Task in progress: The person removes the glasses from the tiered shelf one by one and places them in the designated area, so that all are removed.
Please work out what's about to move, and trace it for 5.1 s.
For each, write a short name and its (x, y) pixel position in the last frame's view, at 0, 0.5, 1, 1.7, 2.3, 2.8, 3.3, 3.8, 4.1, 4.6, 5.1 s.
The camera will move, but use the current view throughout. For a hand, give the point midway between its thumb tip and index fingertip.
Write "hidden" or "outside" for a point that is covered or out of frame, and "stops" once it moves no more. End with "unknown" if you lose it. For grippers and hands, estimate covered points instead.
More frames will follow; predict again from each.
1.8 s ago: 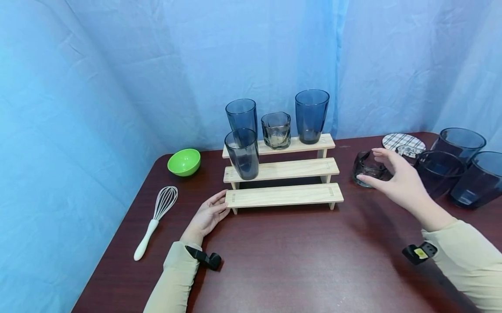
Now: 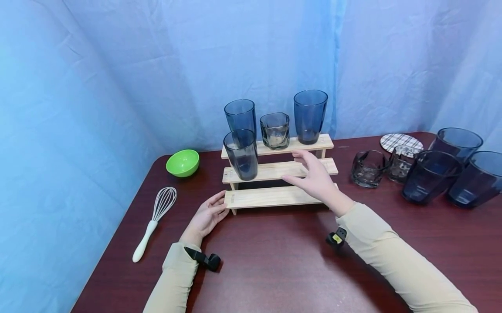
tall blue-gray glass: (242, 156) (242, 156) (242, 156) (242, 155) (242, 157) (247, 159) (253, 163) (262, 171) (274, 171) (294, 176) (322, 180)
right hand: (290, 164) (274, 159) (258, 153) (250, 148) (251, 151) (256, 154) (263, 158) (270, 167) (282, 167) (303, 173) (331, 177)

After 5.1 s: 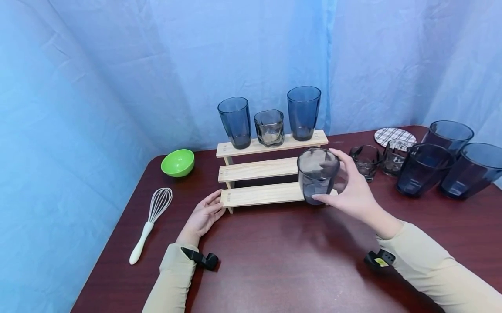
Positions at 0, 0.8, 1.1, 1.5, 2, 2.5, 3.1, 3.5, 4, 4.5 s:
tall blue-gray glass: (317, 177) (360, 170) (367, 167) (374, 173) (372, 176) (376, 174) (377, 173) (378, 171) (378, 170) (379, 164)
right hand: (326, 173) (366, 167) (373, 164) (379, 166) (378, 169) (382, 169) (381, 167) (383, 165) (383, 165) (384, 159)

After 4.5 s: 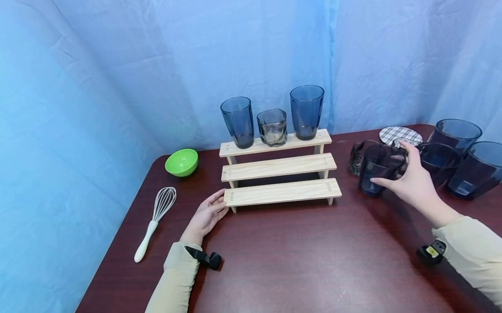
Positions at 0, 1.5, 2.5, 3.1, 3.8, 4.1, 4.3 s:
right hand: (389, 159) (353, 125) (325, 108) (317, 104) stops

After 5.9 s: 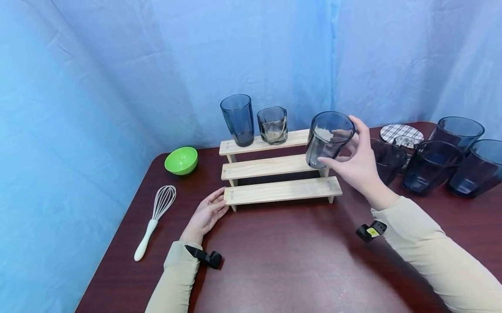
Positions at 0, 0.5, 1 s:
tall blue glass: (329, 140) (345, 156) (378, 172)
right hand: (337, 138) (356, 156) (388, 172)

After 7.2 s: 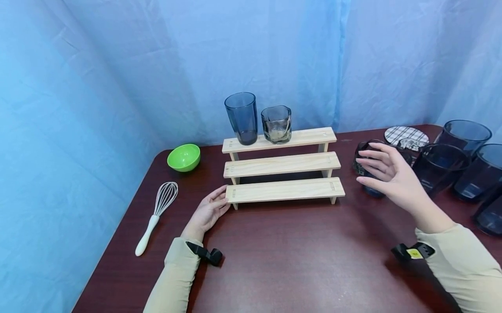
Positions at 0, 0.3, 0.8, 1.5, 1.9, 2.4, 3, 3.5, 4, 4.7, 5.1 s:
short faceted smoky glass: (277, 124) (277, 124) (277, 124) (277, 124) (277, 124) (276, 124) (277, 124) (278, 126) (280, 132) (284, 135) (290, 138)
right hand: (366, 161) (348, 149) (327, 132) (309, 118) (296, 119) (284, 120) (283, 121) (283, 124) (286, 131) (290, 135) (296, 138)

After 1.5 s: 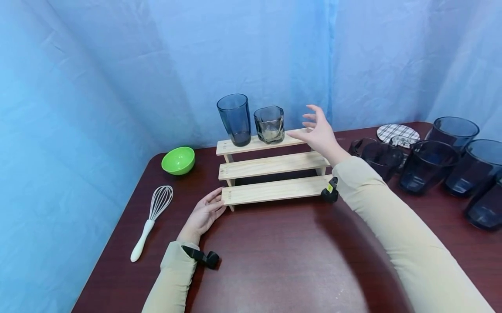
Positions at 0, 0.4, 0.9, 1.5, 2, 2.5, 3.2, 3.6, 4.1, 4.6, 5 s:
short faceted smoky glass: (270, 124) (270, 124) (269, 124) (270, 124) (271, 127) (273, 132) (277, 135) (283, 138) (293, 149) (310, 163) (332, 173)
right hand: (302, 118) (289, 120) (277, 120) (276, 122) (276, 125) (279, 132) (283, 135) (289, 137) (300, 149) (318, 164) (339, 172)

